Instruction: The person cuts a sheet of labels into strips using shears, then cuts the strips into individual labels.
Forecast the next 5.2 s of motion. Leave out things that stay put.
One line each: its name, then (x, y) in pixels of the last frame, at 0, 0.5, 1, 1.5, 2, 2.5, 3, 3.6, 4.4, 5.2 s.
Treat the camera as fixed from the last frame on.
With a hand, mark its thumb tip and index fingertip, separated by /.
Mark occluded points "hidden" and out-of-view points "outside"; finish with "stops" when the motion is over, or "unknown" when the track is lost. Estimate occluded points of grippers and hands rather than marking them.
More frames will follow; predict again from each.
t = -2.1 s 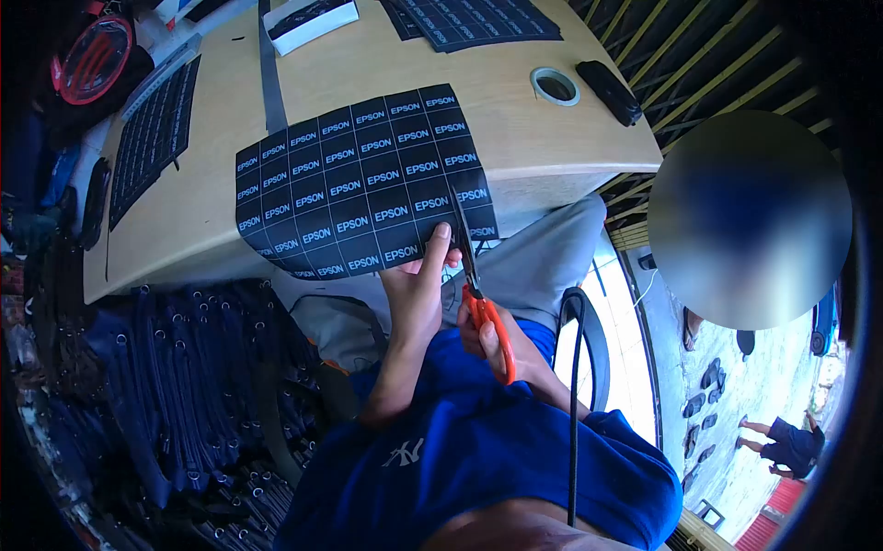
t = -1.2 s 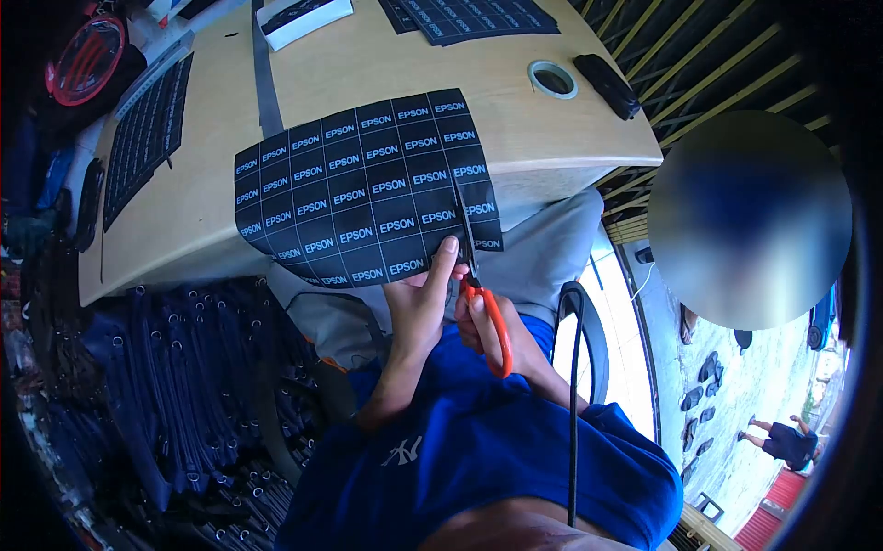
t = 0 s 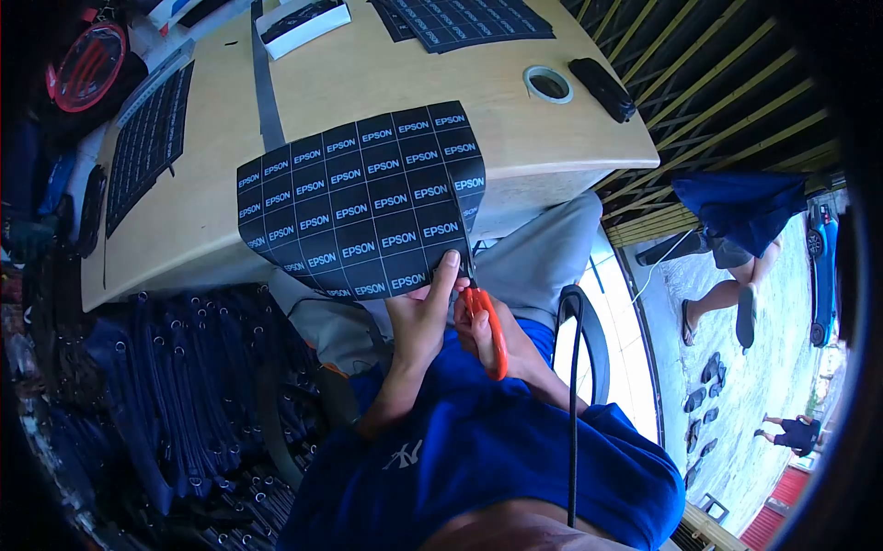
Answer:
orange-handled shears: (473, 287) (473, 282) (474, 280) (473, 280) (476, 279) (481, 270) (485, 270) (486, 270) (487, 263) (485, 251)
black EPSON label sheet: (363, 201) (365, 206) (366, 206) (363, 204) (365, 205) (370, 218) (373, 222) (373, 222) (371, 221) (371, 230)
left hand: (449, 255)/(443, 247) (453, 266)/(447, 257) (453, 270)/(446, 257) (449, 266)/(444, 257) (449, 269)/(443, 258) (461, 288)/(453, 270) (469, 293)/(458, 277) (467, 296)/(449, 275) (464, 292)/(446, 272) (468, 303)/(448, 274)
right hand: (467, 313)/(461, 324) (468, 293)/(464, 323) (471, 288)/(469, 326) (483, 302)/(466, 323) (484, 303)/(459, 317) (482, 282)/(462, 315) (480, 277)/(460, 317) (485, 274)/(467, 320) (496, 278)/(465, 301) (484, 263)/(459, 284)

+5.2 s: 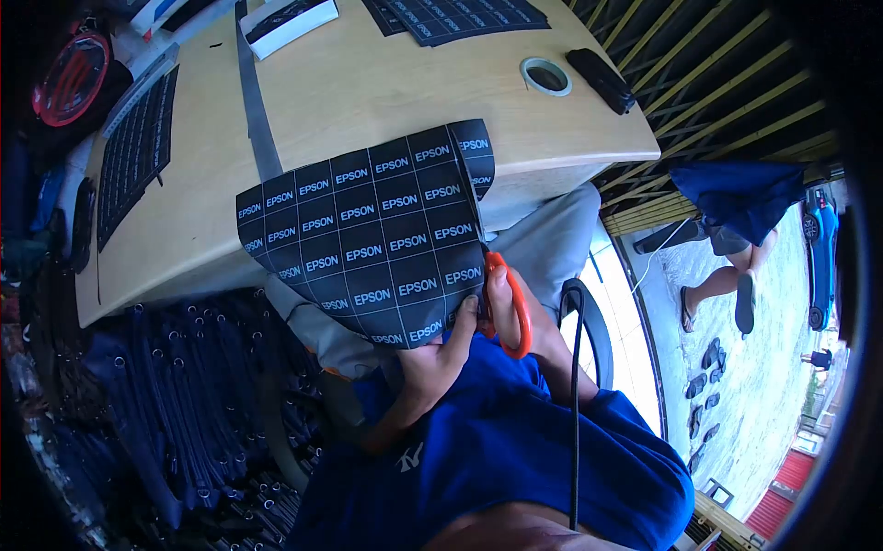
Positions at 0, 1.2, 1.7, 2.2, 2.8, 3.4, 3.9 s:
orange-handled shears: (488, 252) (461, 181) (439, 158) (429, 152) (422, 145) (412, 126) (419, 73)
black EPSON label sheet: (368, 234) (340, 202) (309, 198) (276, 187) (253, 175) (257, 161) (215, 180)
black EPSON label strip: hidden hidden hidden (425, 92) (410, 85) (393, 81) (344, 106)
left hand: (472, 306)/(450, 278) (441, 247)/(417, 228) (406, 233)/(386, 214) (353, 208)/(336, 193) (325, 191)/(308, 184) (327, 190)/(318, 183) (266, 183)/(261, 176)
right hand: (489, 266)/(462, 286) (454, 176)/(447, 237) (432, 157)/(435, 222) (416, 167)/(443, 205) (387, 173)/(440, 184) (382, 144)/(436, 167) (396, 105)/(429, 125)

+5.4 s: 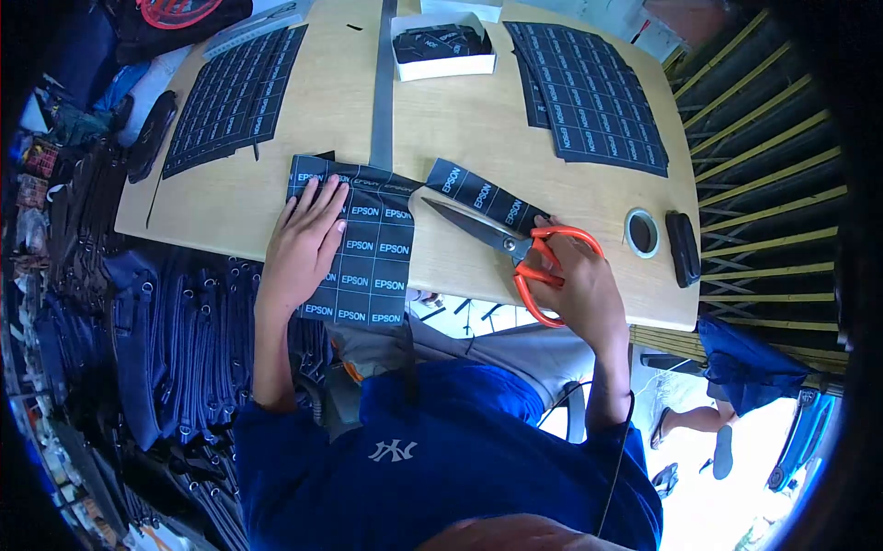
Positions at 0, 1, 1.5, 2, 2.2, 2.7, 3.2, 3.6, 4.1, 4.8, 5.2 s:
orange-handled shears: (521, 248) (559, 251) (602, 240) (597, 292) (571, 330) (569, 340) (559, 339) (572, 328) (579, 315) (579, 227) (622, 218)
black EPSON label sheet: (353, 245) (383, 212) (388, 228) (440, 267) (474, 286) (512, 314) (517, 315) (518, 320) (517, 304) (491, 225) (376, 166)
black EPSON label strip: (486, 196) (486, 196) (552, 214) (550, 232) (556, 238) (579, 261) (577, 260) (576, 263) (577, 264) (544, 193) (542, 216)
left hand: (341, 221)/(344, 186) (465, 196)/(467, 170) (486, 224)/(491, 205) (500, 190)/(499, 172) (512, 198)/(518, 170) (544, 237)/(552, 199) (548, 247)/(555, 209) (548, 259)/(555, 223) (547, 244)/(552, 209) (515, 134)/(517, 110) (396, 79)/(395, 73)
right hand: (534, 280)/(551, 253) (563, 283)/(582, 262) (593, 273)/(611, 252) (574, 330)/(582, 306) (567, 369)/(550, 360) (587, 391)/(548, 371) (583, 370)/(528, 363) (604, 373)/(541, 354) (612, 353)/(541, 329) (580, 245)/(561, 277) (618, 229)/(590, 251)

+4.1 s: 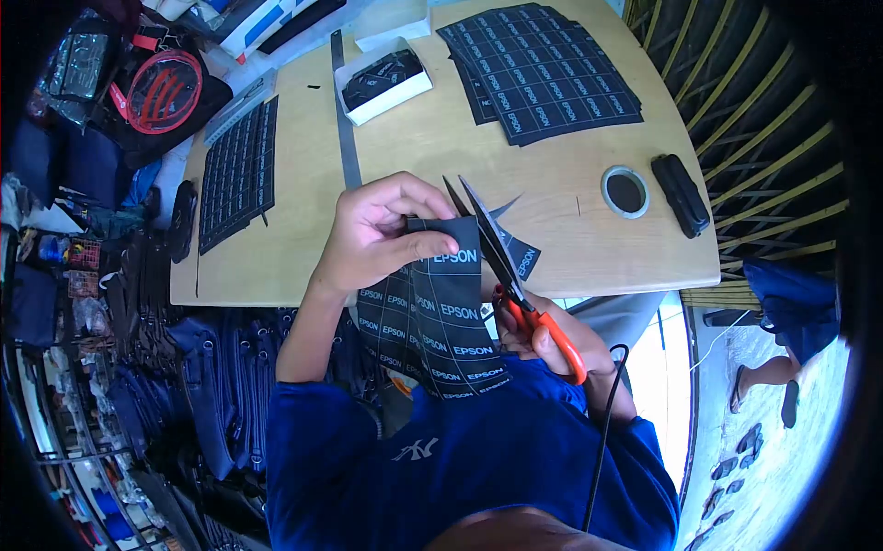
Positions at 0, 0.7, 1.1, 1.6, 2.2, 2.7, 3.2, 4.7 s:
orange-handled shears: (523, 303) (506, 215) (558, 190) (508, 242) (461, 181) (543, 264) (512, 341) (474, 386)
black EPSON label sheet: (432, 307) (408, 242) (337, 214) (328, 228) (307, 262) (356, 274) (363, 272) (380, 302)
black EPSON label strip: (517, 252) (468, 194) (473, 216) (462, 205) (447, 139) (471, 158) stops
left hand: (452, 246)/(447, 214) (406, 158)/(402, 134) (326, 140)/(328, 133) (346, 147)/(358, 132) (309, 179)/(315, 166) (397, 213)/(390, 172) (398, 345)/(418, 341) (435, 343)/(433, 335)
right hand: (546, 339)/(502, 323) (502, 235)/(507, 268) (549, 204)/(539, 233) (500, 274)/(534, 254) (454, 213)/(488, 203) (508, 299)/(523, 273) (485, 380)/(506, 352) (466, 412)/(464, 404)

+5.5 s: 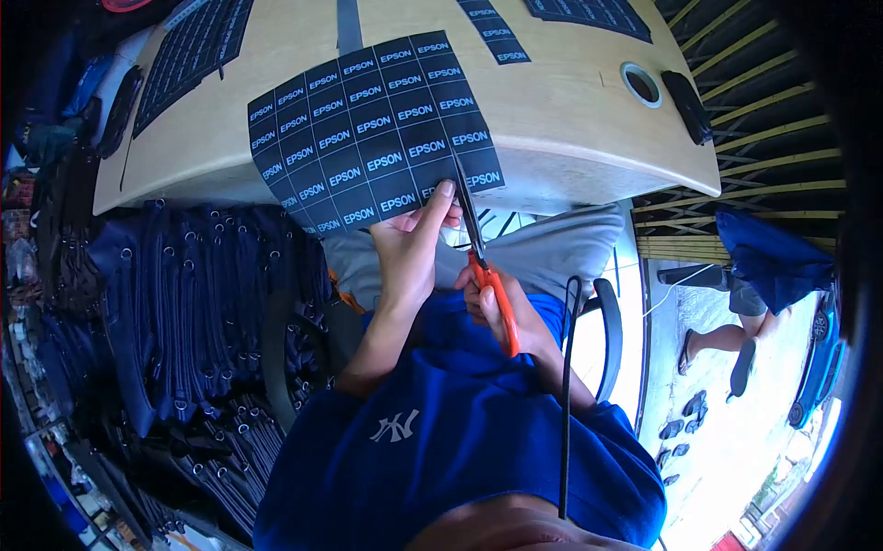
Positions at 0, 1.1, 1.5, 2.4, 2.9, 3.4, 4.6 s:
black EPSON label sheet: (375, 135) (378, 134) (378, 133) (384, 134) (385, 135) (391, 147) (402, 168)
left hand: (447, 190)/(442, 181) (451, 190)/(446, 181) (450, 190)/(444, 181) (446, 186)/(439, 185) (448, 188)/(440, 185) (455, 204)/(445, 196) (461, 236)/(454, 228)
right hand: (478, 289)/(461, 290) (477, 279)/(477, 299) (472, 279)/(481, 302) (476, 272)/(473, 296) (471, 268)/(472, 298) (472, 268)/(466, 289) (490, 270)/(467, 285)

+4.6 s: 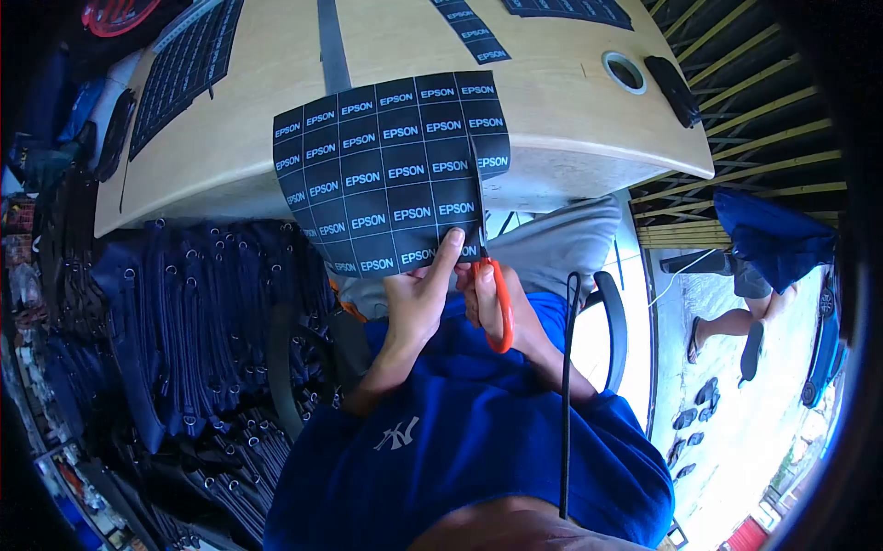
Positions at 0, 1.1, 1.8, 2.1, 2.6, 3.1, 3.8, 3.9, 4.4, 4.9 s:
orange-handled shears: (484, 255) (485, 258) (489, 251) (497, 247) (501, 246) (520, 245) (523, 181) (521, 152) (450, 10) (481, 30)
black EPSON label sheet: (390, 174) (392, 199) (396, 199) (404, 202) (415, 205) (427, 214) (421, 161) (415, 139) (199, 49) (302, 50)
black EPSON label strip: hidden hidden hidden hidden hidden hidden (544, 101) (538, 75) outside outside
left hand: (453, 236)/(446, 229) (445, 250)/(443, 239) (445, 256)/(445, 246) (449, 264)/(451, 257) (454, 268)/(447, 254) (473, 288)/(470, 275) (458, 235)/(440, 211) (442, 208)/(423, 183) (264, 48)/(234, 33) (290, 93)/(292, 88)
right hand: (482, 268)/(463, 285) (476, 276)/(470, 291) (478, 265)/(479, 290) (496, 263)/(484, 286) (490, 255)/(482, 285) (514, 245)/(498, 274) (524, 183)/(502, 235) (518, 156)/(498, 209) (438, 10)/(450, 81) (477, 67)/(500, 60)

